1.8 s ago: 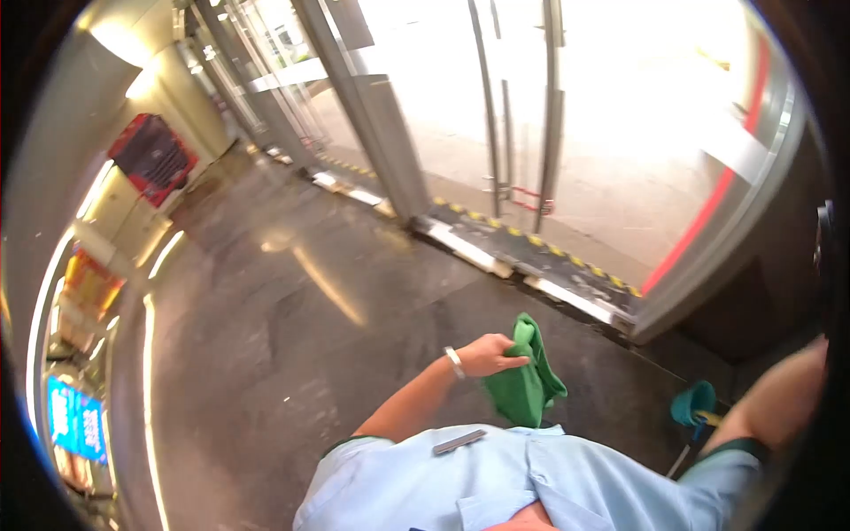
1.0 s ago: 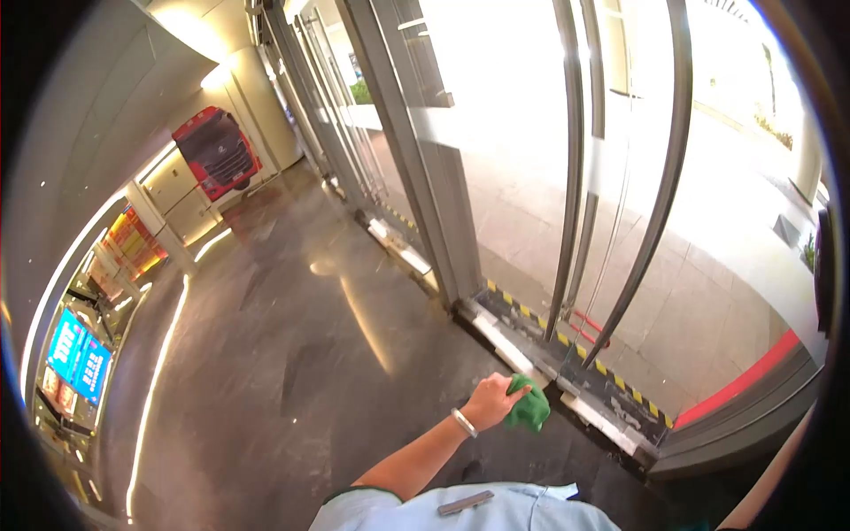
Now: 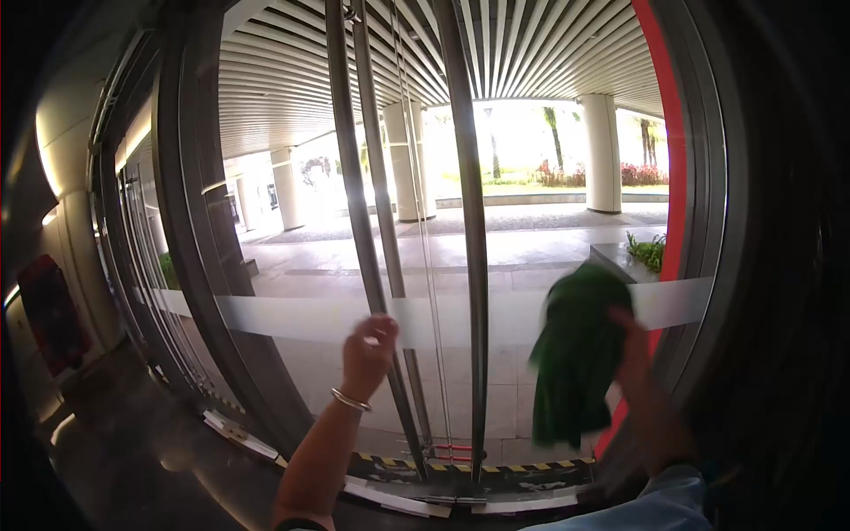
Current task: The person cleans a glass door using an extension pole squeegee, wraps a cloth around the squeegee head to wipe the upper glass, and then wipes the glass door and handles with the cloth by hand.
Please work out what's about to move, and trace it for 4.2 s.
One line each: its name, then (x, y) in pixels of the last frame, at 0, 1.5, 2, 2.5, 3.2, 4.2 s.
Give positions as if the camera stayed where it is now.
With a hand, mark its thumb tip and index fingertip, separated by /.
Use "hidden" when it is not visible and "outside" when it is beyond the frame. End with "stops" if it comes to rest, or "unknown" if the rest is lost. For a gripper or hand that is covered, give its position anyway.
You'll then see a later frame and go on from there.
green cloth: (579, 352) (425, 60) (460, 318) (683, 214) (487, 27) (511, 17)
left hand: (397, 335)/(391, 326) (398, 272)/(392, 272) (396, 265)/(392, 268) (397, 256)/(396, 260) (402, 273)/(399, 277) (403, 287)/(397, 287)
right hand: (611, 311)/(591, 304) (444, 78)/(447, 68) (489, 263)/(486, 263) (727, 225)/(722, 205) (478, 19)/(473, 23) outside

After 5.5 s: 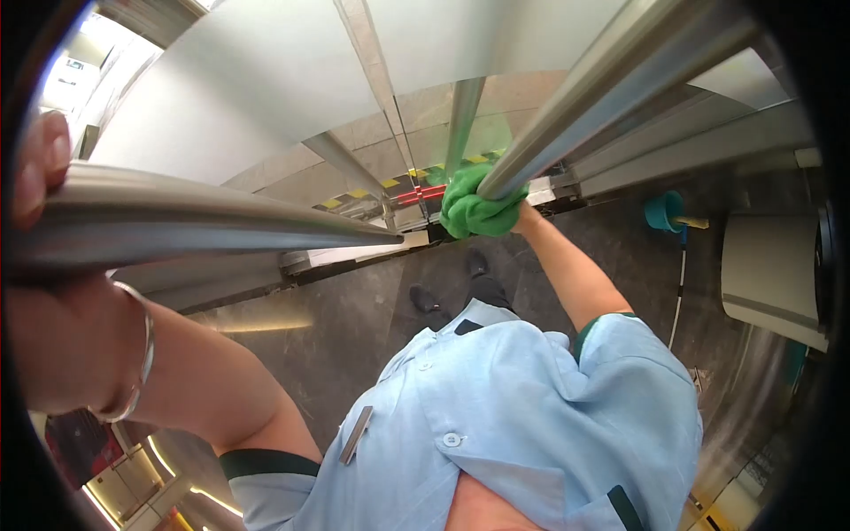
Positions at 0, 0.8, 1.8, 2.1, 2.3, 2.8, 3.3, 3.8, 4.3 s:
green cloth: (478, 206) (591, 206) hidden hidden hidden hidden hidden hidden hidden
right hand: (480, 188)/(467, 199) (579, 212)/(573, 175) unknown

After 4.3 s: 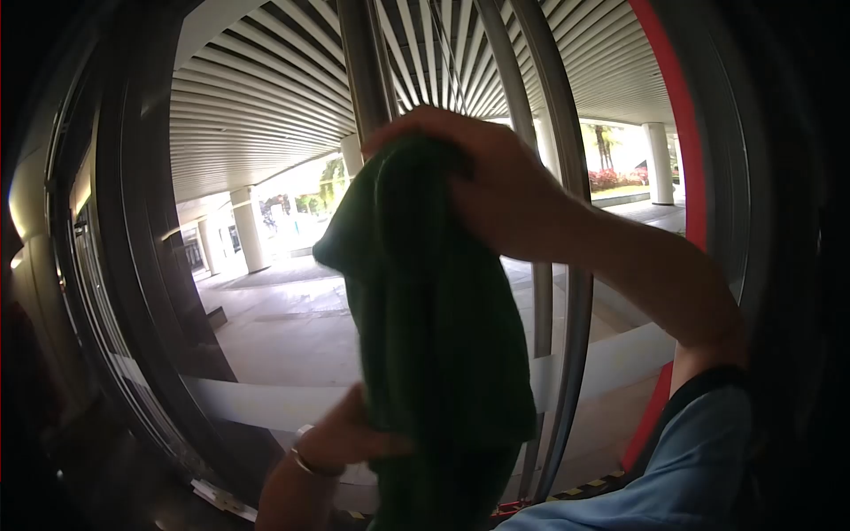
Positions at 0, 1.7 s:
green cloth: (432, 319) (409, 420)
left hand: (416, 432)/(424, 383) (371, 360)/(390, 348)
right hand: (403, 178)/(375, 157) (391, 369)/(395, 349)

